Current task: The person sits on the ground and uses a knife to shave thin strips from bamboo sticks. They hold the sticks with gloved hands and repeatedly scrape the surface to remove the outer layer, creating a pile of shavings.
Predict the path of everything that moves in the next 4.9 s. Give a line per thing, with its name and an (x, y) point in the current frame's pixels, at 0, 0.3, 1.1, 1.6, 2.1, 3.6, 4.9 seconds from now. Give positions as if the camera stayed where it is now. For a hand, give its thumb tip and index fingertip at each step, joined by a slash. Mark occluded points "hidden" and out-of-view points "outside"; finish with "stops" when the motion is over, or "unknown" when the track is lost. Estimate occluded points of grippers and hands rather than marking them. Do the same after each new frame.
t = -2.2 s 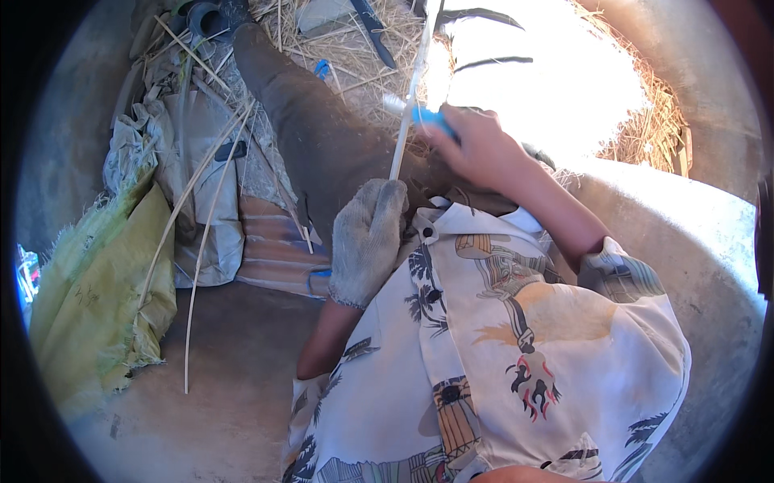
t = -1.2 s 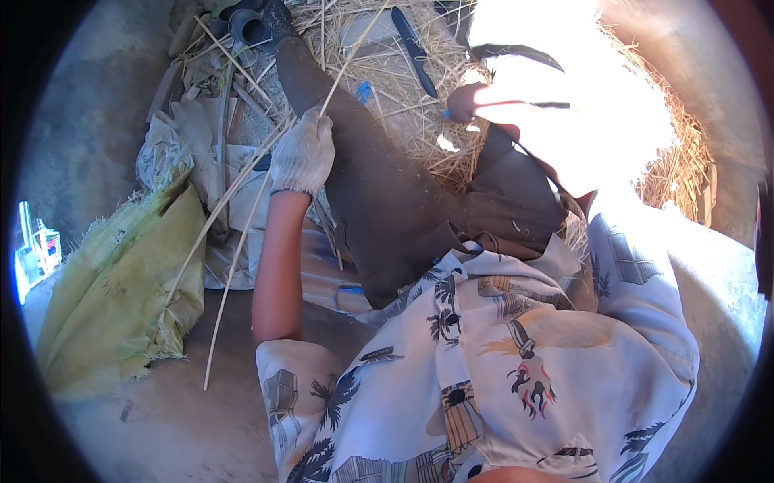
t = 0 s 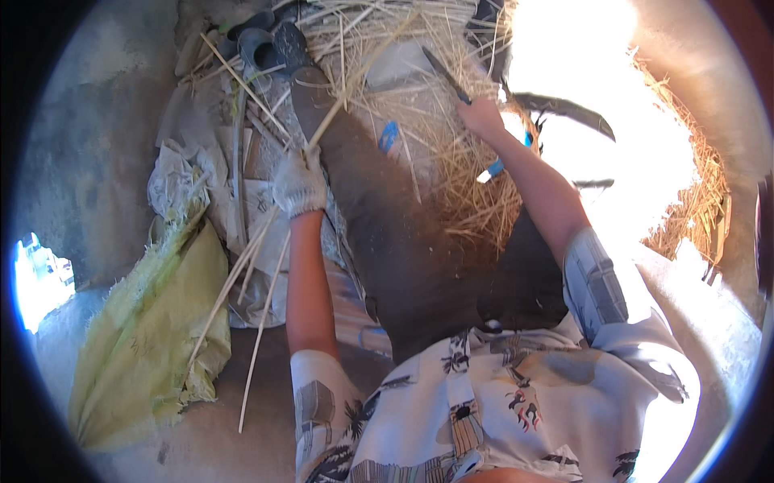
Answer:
long thin bamboo strip: (327, 121) (338, 114) (335, 111) (333, 112) (333, 127) (385, 97) (387, 93)
large dark-bladed knife: (451, 81) (453, 97) (393, 79) (408, 56) (402, 44) (388, 68) (394, 74)
left hand: (315, 151)/(304, 159) (319, 147)/(314, 151) (331, 119)/(321, 127) (327, 125)/(319, 137) (313, 182)/(306, 183) (407, 123)/(395, 126) (412, 128)/(401, 127)
right hand: (455, 103)/(470, 114) (448, 104)/(458, 119) (408, 96)/(421, 111) (419, 91)/(427, 104) (411, 79)/(424, 99) (416, 84)/(430, 88) (416, 83)/(425, 81)

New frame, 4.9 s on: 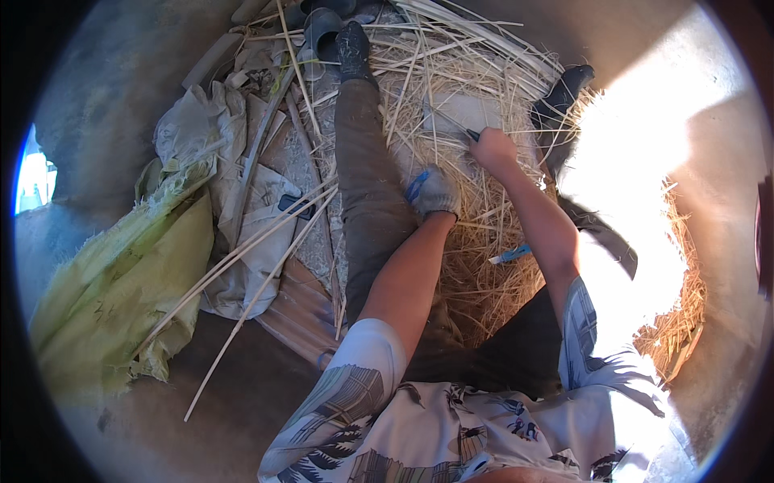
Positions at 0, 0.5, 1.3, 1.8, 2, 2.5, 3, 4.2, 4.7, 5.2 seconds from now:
long thin bamboo strip: (434, 133) (433, 130) (492, 71) (710, 91) (722, 141) (715, 113) (706, 115) (700, 162) (689, 162) (690, 170)
large dark-bladed knife: (457, 126) (458, 130) (482, 155) (714, 145) (609, 246) (682, 172) hidden (675, 244) (691, 245) (574, 304)
left hand: (444, 178)/(434, 171) (441, 195)/(437, 186) (485, 181)/(478, 166) (574, 258)/(575, 235) (584, 257)/(575, 235) (574, 254)/(564, 240) (571, 241)/(566, 232) (592, 280)/(589, 301) (591, 275)/(591, 286) (586, 275)/(576, 295)
right hand: (470, 140)/(478, 140) (468, 141)/(477, 142) (525, 182)/(546, 176) (688, 245)/(711, 232) (682, 273)/(709, 266) (705, 256)/(723, 251) (736, 286)/(738, 276) (672, 328)/(712, 303) (669, 333)/(705, 324) (637, 339)/(675, 322)

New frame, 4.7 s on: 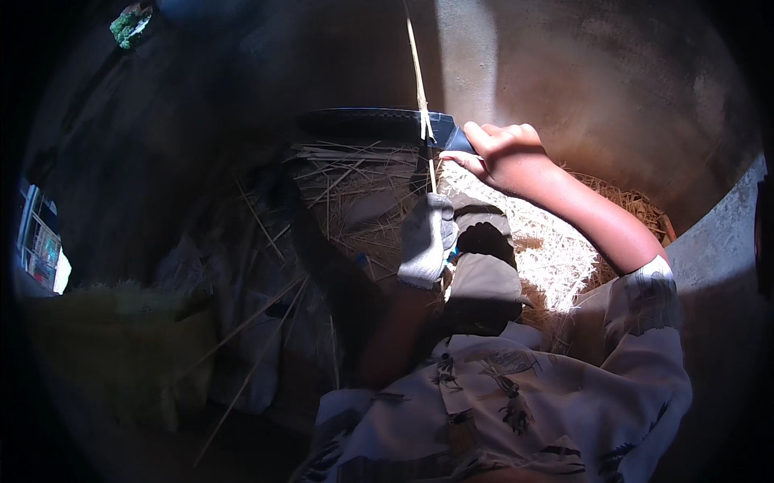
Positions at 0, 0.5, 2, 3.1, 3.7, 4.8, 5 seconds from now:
long thin bamboo strip: (423, 115) (423, 116) (424, 128) (445, 116) (437, 134) (437, 104) (414, 174)
large dark-bladed knife: (393, 126) (401, 194) (410, 247) (437, 125) (415, 179) (455, 88) (485, 97)
left hand: (441, 204)/(444, 208) (436, 204)/(439, 217) (453, 230)/(448, 227) (445, 213)/(443, 222) (441, 214)/(441, 225) (405, 171)/(397, 171) (357, 230)/(346, 229)
right hand: (454, 159)/(485, 140) (463, 187)/(485, 165) (466, 207)/(486, 185) (470, 165)/(485, 162) (460, 187)/(479, 168) (480, 134)/(494, 149) (463, 144)/(463, 158)

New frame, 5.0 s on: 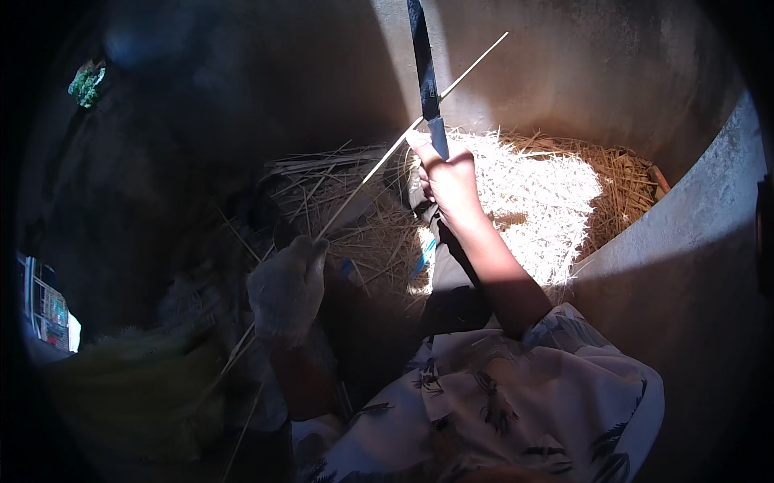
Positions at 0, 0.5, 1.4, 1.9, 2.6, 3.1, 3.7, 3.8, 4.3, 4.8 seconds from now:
long thin bamboo strip: (366, 179) (312, 304) (278, 357) (278, 333) (232, 207) (238, 180) (244, 154) (289, 183) (288, 181) (309, 181)
large dark-bladed knife: (427, 82) (368, 210) (381, 247) (372, 245) (363, 226) (392, 185) (353, 201) (366, 165) (365, 204) (390, 190)
left hand: (320, 247)/(311, 247) (287, 351)/(273, 340) (382, 418)/(372, 378) (182, 467)/(179, 415) (79, 167)/(99, 196) unknown
right hand: (412, 137)/(417, 151) (347, 238)/(350, 242) (360, 267)/(369, 265) (354, 268)/(365, 264) (356, 259)/(367, 272) (375, 229)/(375, 236) (365, 231)/(381, 243) (358, 194)/(375, 213) (377, 233)/(392, 240) (392, 269)/(399, 273)

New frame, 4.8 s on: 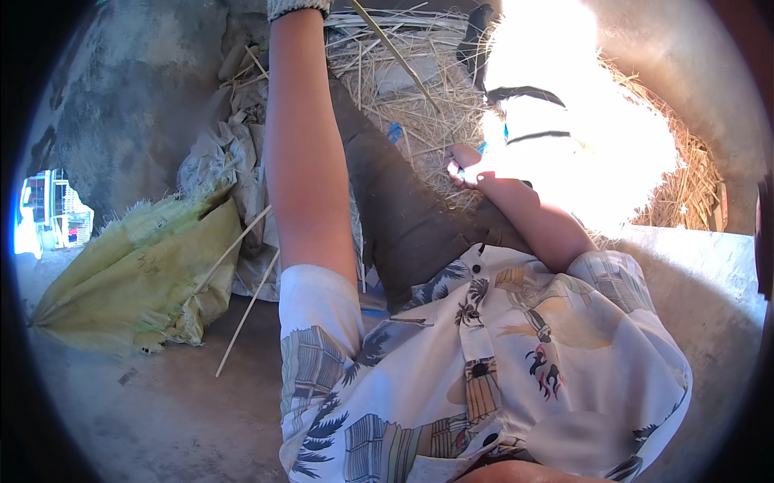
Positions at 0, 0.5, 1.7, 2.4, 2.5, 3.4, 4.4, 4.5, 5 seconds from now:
long thin bamboo strip: (377, 33) (338, 26) (395, 20) (418, 25) (413, 29) (384, 10) (395, 8) (401, 6) (413, 10)
large dark-bladed knife: (468, 65) (510, 58) (457, 91) (603, 47) (447, 85) (443, 78) (484, 15) (573, 1) outside
right hand: (443, 150)/(450, 156) (455, 99)/(457, 119) (472, 125)/(479, 136) (484, 100)/(488, 114) (462, 119)/(468, 130) (448, 109)/(451, 121) (485, 94)/(486, 108) (499, 78)/(498, 92) (498, 74)/(498, 88)

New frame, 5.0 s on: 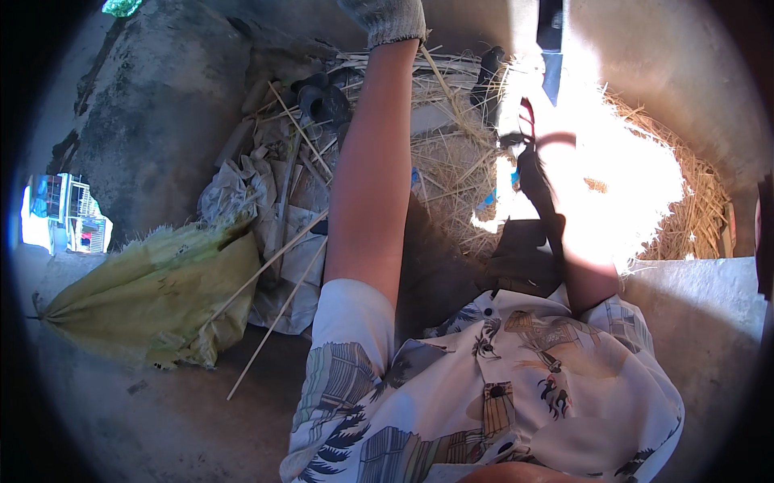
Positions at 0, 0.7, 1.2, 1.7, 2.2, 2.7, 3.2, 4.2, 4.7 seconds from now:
long thin bamboo strip: (429, 60) (198, 54) (170, 231) (233, 239) (267, 101) (351, 85) (289, 81) (290, 76) (291, 82)
large dark-bladed knife: (550, 36) (445, 124) (494, 107) (481, 157) (482, 126) (425, 132) (445, 114) (438, 149) (435, 163)
left hand: outside (81, 109)/(170, 76) unknown
right hand: (510, 122)/(510, 136) (458, 172)/(462, 179) (483, 146)/(486, 151) (491, 158)/(493, 165) (481, 145)/(487, 151) (440, 167)/(449, 179) (441, 157)/(450, 177) (439, 177)/(456, 208) (446, 182)/(463, 207)

